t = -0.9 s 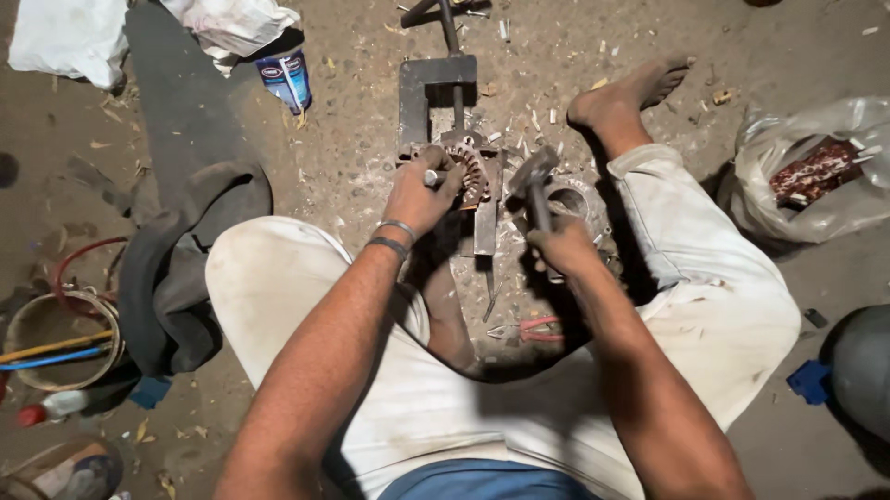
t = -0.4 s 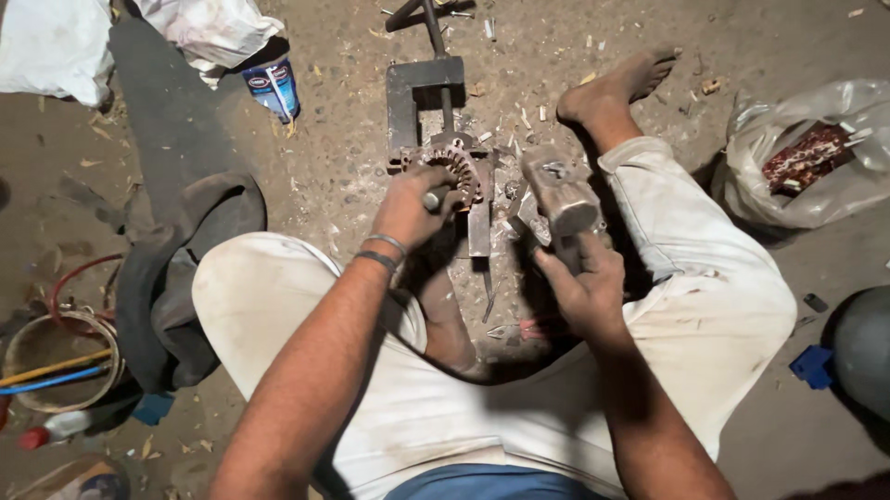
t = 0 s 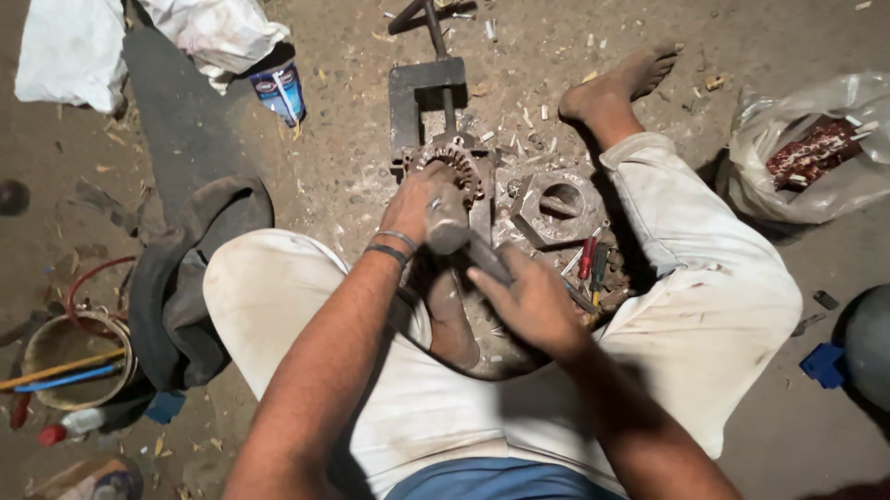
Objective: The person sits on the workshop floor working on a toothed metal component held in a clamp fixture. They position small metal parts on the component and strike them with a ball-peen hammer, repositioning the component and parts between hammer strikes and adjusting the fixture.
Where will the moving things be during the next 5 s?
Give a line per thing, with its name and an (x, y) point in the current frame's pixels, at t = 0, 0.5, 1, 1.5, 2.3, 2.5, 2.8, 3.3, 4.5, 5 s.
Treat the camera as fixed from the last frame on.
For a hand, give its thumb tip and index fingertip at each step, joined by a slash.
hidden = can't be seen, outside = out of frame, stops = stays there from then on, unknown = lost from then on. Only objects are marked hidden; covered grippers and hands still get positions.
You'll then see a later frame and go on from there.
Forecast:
ball-peen hammer: (466, 239) (474, 240) (475, 238) (480, 253) (486, 230) (479, 271) (471, 248) (556, 209) (494, 217) (483, 209)
left hand: (458, 201)/(460, 185) (451, 194)/(455, 174) (445, 199)/(452, 179) (441, 192)/(450, 171) (444, 197)/(456, 171) (445, 194)/(453, 169) (457, 195)/(459, 173) (425, 160)/(414, 156) (446, 190)/(455, 162) (447, 182)/(453, 159)
right hand: (473, 274)/(502, 271) (479, 279)/(506, 280) (482, 278)/(503, 276) (486, 286)/(503, 273) (485, 265)/(507, 271) (494, 284)/(497, 268) (479, 282)/(499, 274) (542, 238)/(548, 250) (490, 248)/(510, 252) (487, 246)/(506, 246)

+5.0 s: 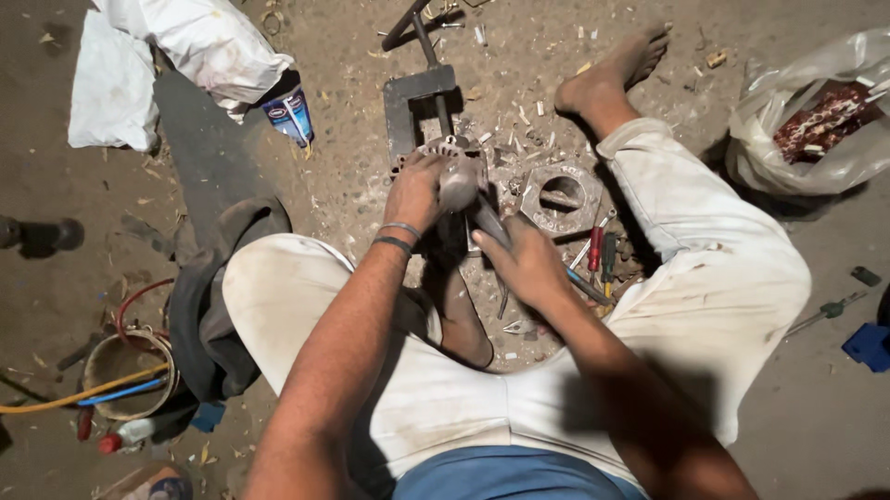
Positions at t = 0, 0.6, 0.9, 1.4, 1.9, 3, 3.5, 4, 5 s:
ball-peen hammer: (476, 206) (504, 211) (540, 183) (552, 177) (553, 174) (573, 175) (574, 170) (564, 179) (561, 183)
toothed metal stator ring: (438, 167) (438, 167) (438, 167) (438, 167) (438, 179) (407, 155) (439, 173) (436, 181) (440, 184)
cylindrical steel punch: hidden hidden (433, 161) (416, 170) hidden hidden hidden hidden (395, 168)
left hand: (445, 184)/(450, 161) (450, 187)/(453, 167) (441, 166)/(433, 151) (427, 206)/(425, 185) (416, 209)/(423, 198) (406, 198)/(393, 178) (439, 205)/(440, 184) (417, 192)/(393, 181) (426, 174)/(398, 161)
right hand: (481, 240)/(502, 240) (499, 235)/(513, 255) (531, 214)/(533, 235) (540, 205)/(540, 232) (537, 201)/(537, 230) (551, 200)/(545, 225) (551, 198)/(545, 220) (543, 204)/(540, 228) (543, 205)/(541, 228)

